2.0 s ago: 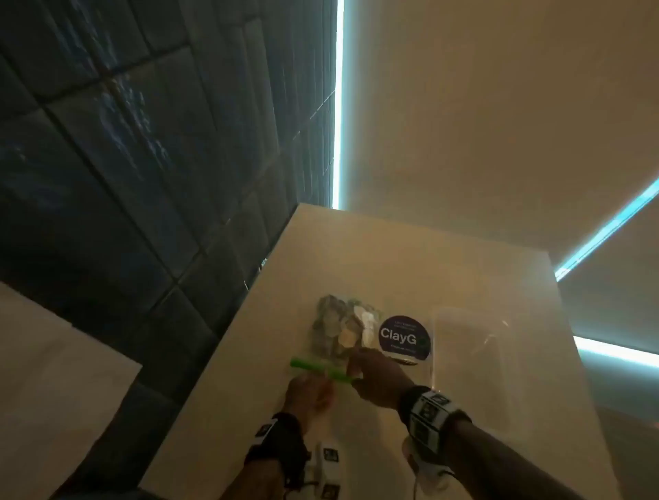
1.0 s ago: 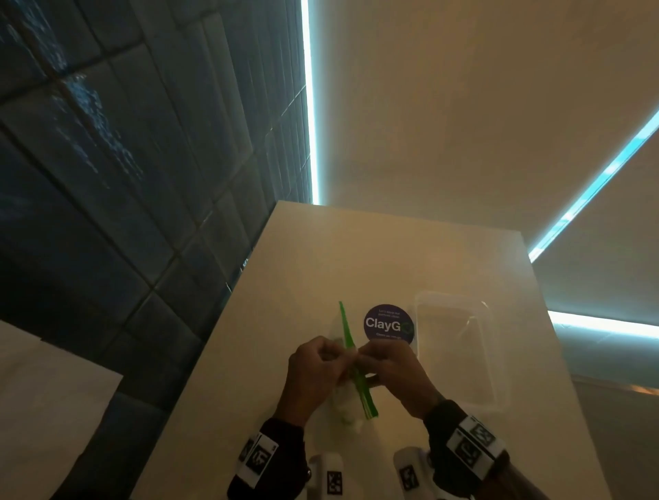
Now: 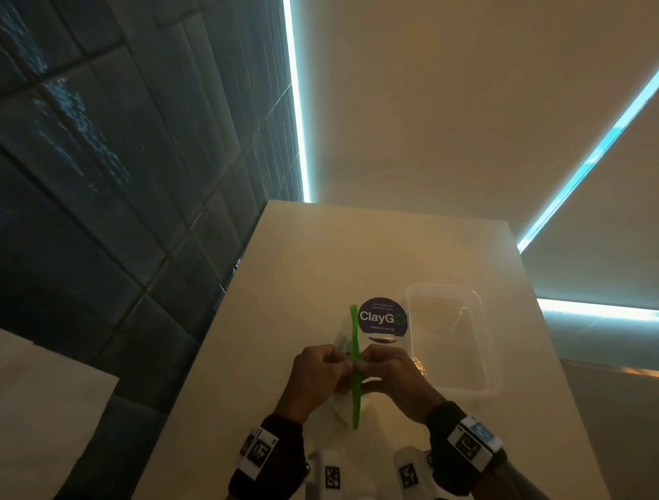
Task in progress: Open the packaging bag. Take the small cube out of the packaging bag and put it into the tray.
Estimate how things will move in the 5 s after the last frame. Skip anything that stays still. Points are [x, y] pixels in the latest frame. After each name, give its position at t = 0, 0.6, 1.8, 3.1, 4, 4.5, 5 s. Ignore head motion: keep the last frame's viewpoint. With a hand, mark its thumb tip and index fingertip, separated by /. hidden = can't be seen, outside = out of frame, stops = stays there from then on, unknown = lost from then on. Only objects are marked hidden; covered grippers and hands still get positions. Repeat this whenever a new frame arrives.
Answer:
left hand: [352, 361]/[353, 363] [350, 349]/[348, 358] [321, 356]/[343, 356] [323, 361]/[335, 351] [342, 377]/[338, 354] [340, 367]/[344, 358] [338, 364]/[335, 363]
right hand: [361, 366]/[354, 369] [355, 349]/[355, 359] [377, 343]/[369, 352] [377, 366]/[367, 365] [354, 364]/[357, 360] [368, 349]/[368, 352] [355, 363]/[356, 370]

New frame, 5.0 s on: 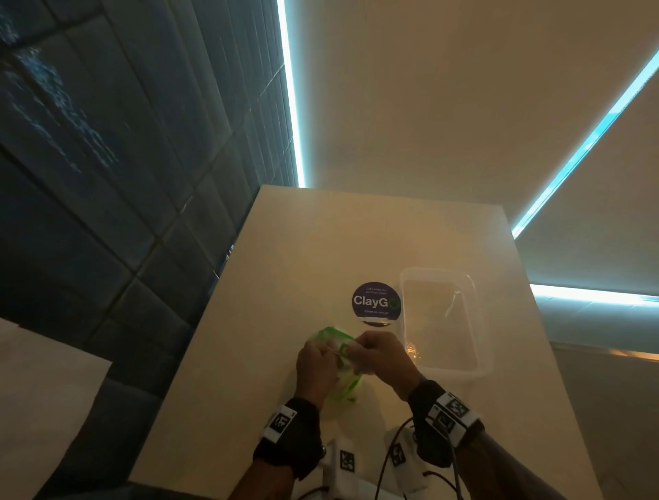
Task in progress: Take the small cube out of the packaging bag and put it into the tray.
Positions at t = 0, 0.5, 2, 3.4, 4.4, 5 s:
clear zip bag with green seal: [338, 361] [327, 360] [338, 338] [335, 340] [336, 330] [334, 331]
left hand: [331, 347]/[329, 346] [341, 369]/[344, 362] [344, 337]/[348, 341] [348, 360]/[357, 346] [351, 344]/[348, 345] [355, 344]/[358, 343]
right hand: [348, 345]/[349, 352] [328, 333]/[330, 335] [373, 343]/[371, 347] [369, 345]/[370, 352] [372, 344]/[373, 351] [376, 337]/[373, 344]

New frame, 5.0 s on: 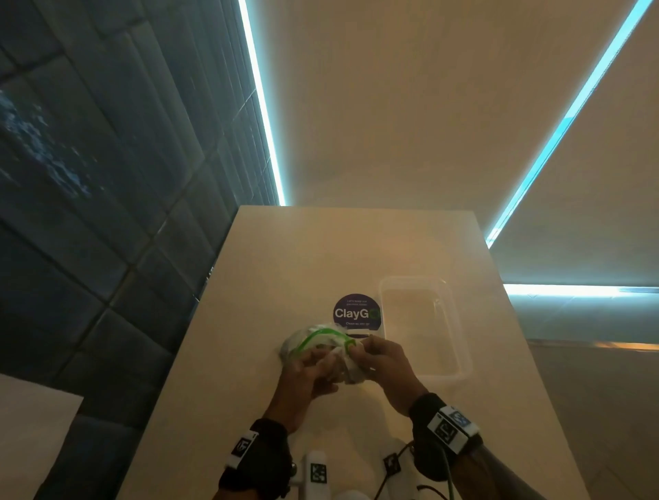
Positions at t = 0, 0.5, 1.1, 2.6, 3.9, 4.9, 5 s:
small pale cubes with green labels: [353, 363] [358, 366] [355, 360] [361, 350] [387, 284] [387, 334] [388, 328]
left hand: [333, 357]/[337, 356] [349, 361]/[345, 353] [349, 357]/[341, 340] [353, 345]/[352, 338] [378, 349]/[379, 353] [331, 367]/[337, 369] [332, 370]/[347, 367]
right hand: [353, 348]/[351, 356] [354, 346]/[353, 355] [360, 343]/[351, 353] [363, 341]/[362, 349] [391, 285]/[391, 287] [395, 334]/[394, 338] [396, 330]/[396, 333]

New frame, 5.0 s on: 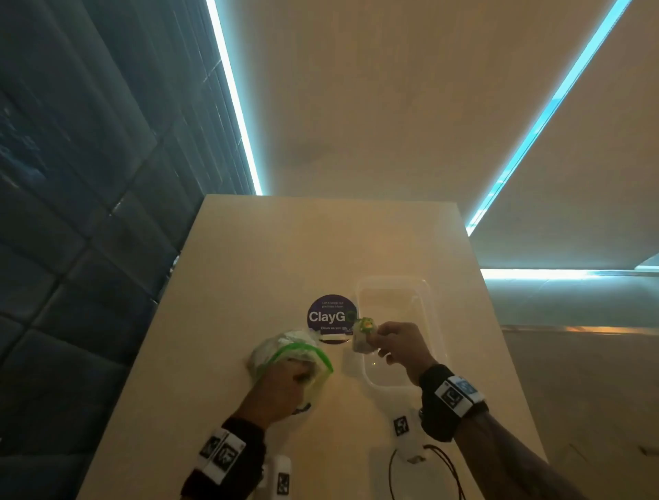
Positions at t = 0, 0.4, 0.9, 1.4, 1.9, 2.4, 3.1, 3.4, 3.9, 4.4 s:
clear zip bag with green seal: [289, 360] [284, 353] [286, 348] [284, 349] [280, 360] [279, 362] [276, 374] [260, 385] [260, 385] [286, 371]
small pale cubes with green labels: [364, 335] [374, 287] [366, 290] [365, 290] [364, 295] stops
small pale cubes with green labels: hidden hidden hidden hidden hidden hidden [288, 375] [304, 378] [311, 366] [337, 356]
left hand: [302, 385]/[318, 381] [305, 372]/[310, 369] [300, 374]/[310, 368] [289, 368]/[304, 357] [292, 388]/[311, 366] [301, 376]/[308, 363] [298, 376]/[280, 380] [309, 379]/[283, 358] [310, 373]/[299, 358] [289, 386]/[302, 378]
right hand: [372, 338]/[372, 341] [378, 289]/[380, 288] [365, 289]/[370, 294] [368, 294]/[374, 299] [305, 345]/[314, 333] [318, 364]/[321, 353] [324, 374]/[315, 370] [305, 369]/[306, 364] [314, 359]/[302, 361] [338, 346]/[332, 353]

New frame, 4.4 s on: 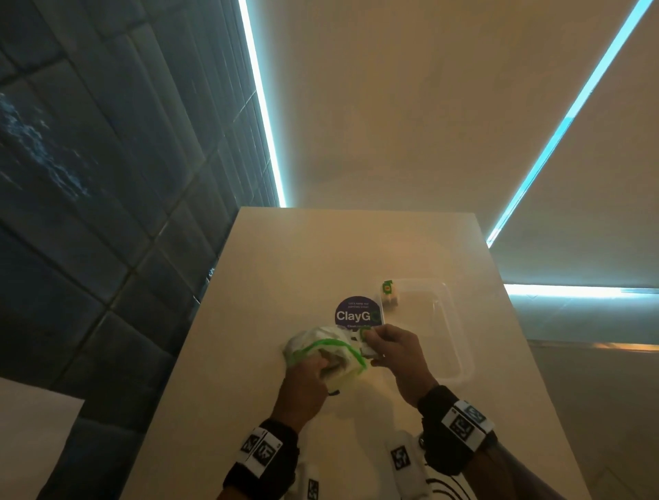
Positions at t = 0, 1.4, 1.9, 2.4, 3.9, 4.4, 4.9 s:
small pale cubes with green labels: [368, 342] [351, 355] [357, 358] [368, 358] [349, 368] [356, 364] [365, 357]
left hand: [322, 371]/[334, 365] [345, 348]/[343, 347] [353, 353]/[351, 350] [315, 369]/[325, 357] [324, 355]/[324, 347] [346, 375]/[348, 351] [334, 351]/[340, 347]
right hand: [368, 333]/[363, 339] [353, 343]/[348, 347] [359, 343]/[360, 338] [368, 350]/[366, 357] [347, 359]/[345, 367] [355, 353]/[353, 359] [363, 348]/[355, 355]

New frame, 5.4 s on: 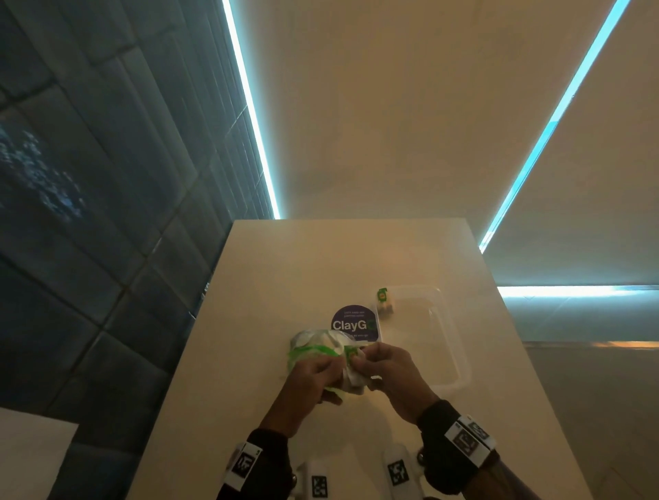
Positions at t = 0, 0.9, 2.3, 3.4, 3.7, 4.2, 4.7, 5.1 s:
small pale cubes with green labels: [353, 367] [360, 343] [386, 307] [384, 312] stops
small pale cube with green label: hidden hidden [328, 373] [326, 374] [325, 376] [343, 372] [378, 367] [376, 373]
left hand: [343, 363]/[351, 369] [359, 338]/[357, 333] [325, 391]/[328, 391] [324, 377]/[321, 376] [328, 373]/[321, 363] [333, 376]/[328, 364] [339, 376]/[333, 377] [340, 367]/[328, 342]
right hand: [354, 360]/[357, 363] [366, 341]/[360, 345] [383, 316]/[393, 314] [332, 369]/[328, 364] [321, 371]/[321, 360] [344, 363]/[343, 368] [379, 354]/[378, 360] [377, 359]/[375, 367]

